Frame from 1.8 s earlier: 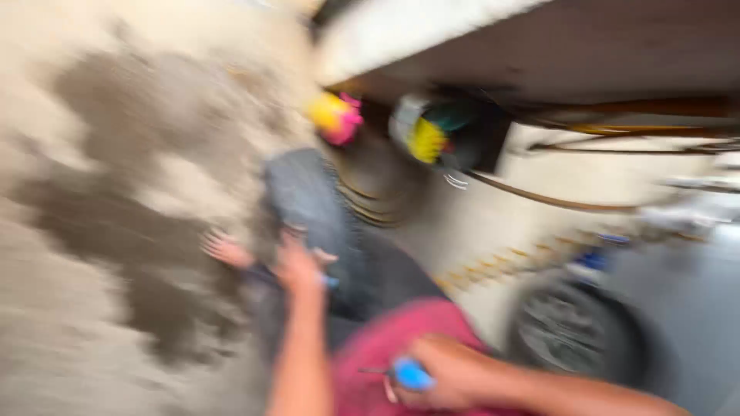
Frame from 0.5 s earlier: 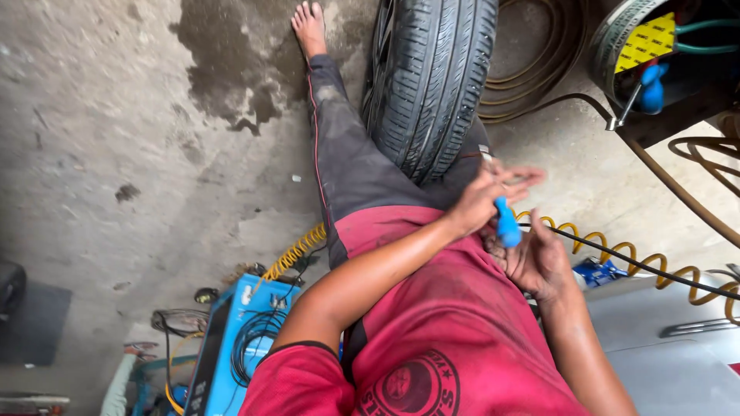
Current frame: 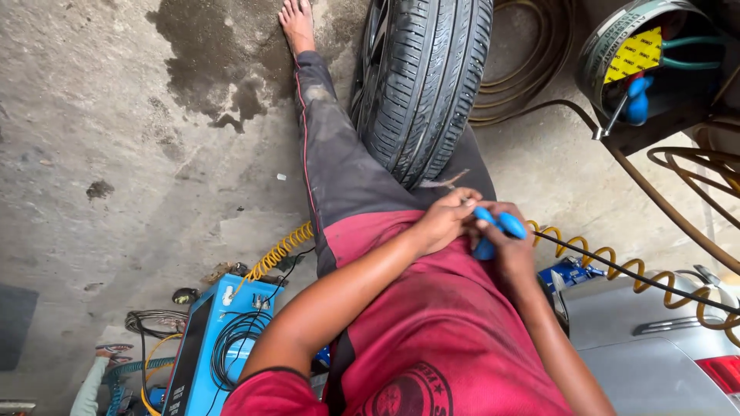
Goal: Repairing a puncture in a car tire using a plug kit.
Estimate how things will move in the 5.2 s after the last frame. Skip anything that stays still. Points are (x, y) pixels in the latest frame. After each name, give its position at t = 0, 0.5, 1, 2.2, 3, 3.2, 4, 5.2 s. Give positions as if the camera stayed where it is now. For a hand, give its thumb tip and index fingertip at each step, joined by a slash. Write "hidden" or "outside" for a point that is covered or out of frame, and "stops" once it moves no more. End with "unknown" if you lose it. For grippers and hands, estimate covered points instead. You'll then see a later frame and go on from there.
car tire on alloy wheel: (422, 83) (422, 83) (422, 83) (422, 83) (422, 83) (422, 83) (422, 83) (395, 57)
blue T-handle plug insertion tool: (495, 226) (452, 194) (446, 182) (426, 174) (419, 177) (418, 172) (421, 174) (390, 174)
left hand: (472, 200)/(479, 199) (437, 183)/(456, 179) (432, 174)/(453, 169) (414, 176)/(431, 173) (408, 181)/(424, 175) (408, 175)/(420, 171) (402, 166)/(424, 167) (399, 167)/(399, 173)
right hand: (479, 221)/(488, 211) (435, 187)/(441, 180) (429, 174)/(435, 163) (427, 187)/(433, 179) (422, 186)/(426, 176) (422, 182)/(425, 172) (421, 183)/(427, 180) (394, 182)/(394, 180)

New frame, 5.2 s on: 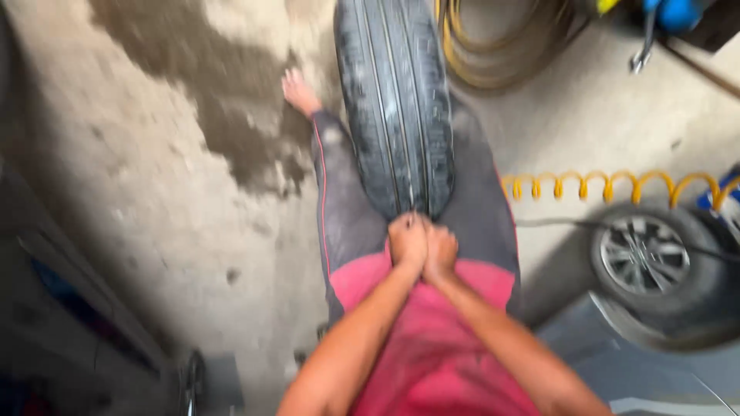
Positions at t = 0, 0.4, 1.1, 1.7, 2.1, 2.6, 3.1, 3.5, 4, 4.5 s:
car tire on alloy wheel: (395, 102) (406, 149) (400, 131) (402, 134) (399, 134) (392, 132) (399, 118) (406, 116) (407, 124) (403, 119)
blue T-handle plug insertion tool: (414, 218) (411, 236) (404, 276) (461, 229) (399, 271) (447, 248) (433, 219) (425, 220) (417, 225) (412, 229)
left hand: (417, 213)/(421, 216) (433, 214)/(425, 222) (408, 210)/(407, 175) (420, 210)/(425, 174) (418, 212)/(416, 175) (409, 212)/(401, 183) (426, 221)/(446, 217) (418, 221)/(434, 221) (406, 225)/(420, 225) (396, 225)/(410, 228)
right hand: (422, 223)/(423, 220) (432, 208)/(434, 212) (419, 277)/(398, 250) (438, 230)/(465, 228) (401, 267)/(396, 233) (446, 248)/(457, 244) (432, 239)/(441, 235) (431, 240)/(438, 234) (422, 245)/(428, 242) (415, 245)/(419, 243)

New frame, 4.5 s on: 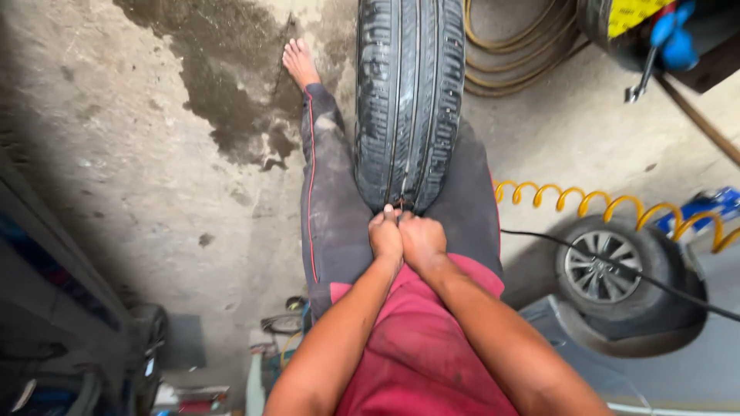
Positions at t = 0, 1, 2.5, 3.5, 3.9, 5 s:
car tire on alloy wheel: (409, 98) (401, 111) (412, 114) (415, 132) (416, 122) (389, 123)
blue T-handle plug insertion tool: (402, 209) (393, 217) hidden (407, 270) (406, 258) (420, 224)
left hand: (388, 204)/(401, 208) (381, 206)/(394, 216) (391, 208)/(375, 215) (399, 225)/(399, 179) (415, 221)/(413, 174) (422, 264)/(388, 207)
right hand: (404, 225)/(408, 224) (397, 231)/(399, 230) (368, 226)/(365, 230) (423, 277)/(429, 234) (400, 273)/(417, 242) (410, 253)/(407, 230)

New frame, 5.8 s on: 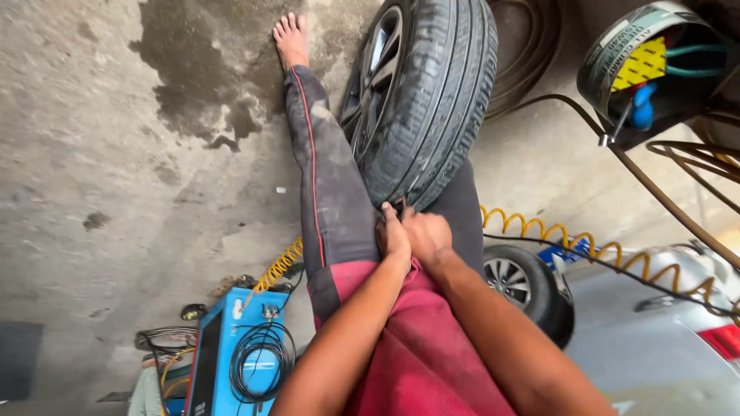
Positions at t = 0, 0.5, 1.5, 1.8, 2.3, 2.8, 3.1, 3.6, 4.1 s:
car tire on alloy wheel: (422, 98) (415, 98) (417, 90) (419, 92) (425, 93) (412, 88) (405, 74) (452, 110) (455, 99)
blue T-handle plug insertion tool: (404, 209) (389, 203) (373, 197) (370, 200) hidden hidden hidden (422, 230) (424, 217)
left hand: (385, 203)/(399, 209) (379, 198)/(391, 206) (388, 183)/(378, 201) (393, 185)/(376, 203) (392, 185)/(365, 197) (397, 191)/(365, 195) (393, 182)/(360, 183) (388, 190)/(391, 184) (397, 184)/(405, 168)
right hand: (408, 223)/(414, 217) (390, 221)/(396, 215) (360, 210)/(355, 216) (357, 207)/(348, 213) (346, 202)/(335, 207) (302, 191)/(292, 197) (317, 189)/(304, 196) (428, 224)/(430, 212) (418, 231)/(441, 214)

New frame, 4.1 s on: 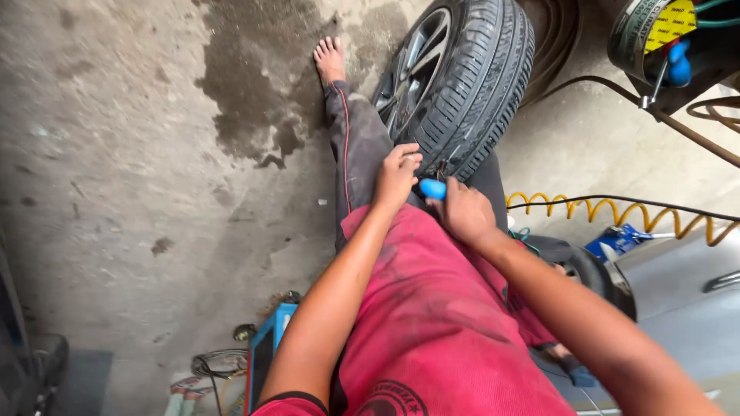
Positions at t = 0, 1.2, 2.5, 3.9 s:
car tire on alloy wheel: (457, 87) (435, 66) (432, 79) (431, 80)
blue T-handle plug insertion tool: (436, 188) (443, 166) (403, 180) hidden
left hand: (411, 162)/(417, 149) (427, 193)/(404, 156) (393, 171)/(402, 184) (411, 161)/(399, 182)
right hand: (431, 201)/(452, 186) (428, 183)/(437, 178) (406, 189)/(410, 189) (388, 191)/(386, 197)

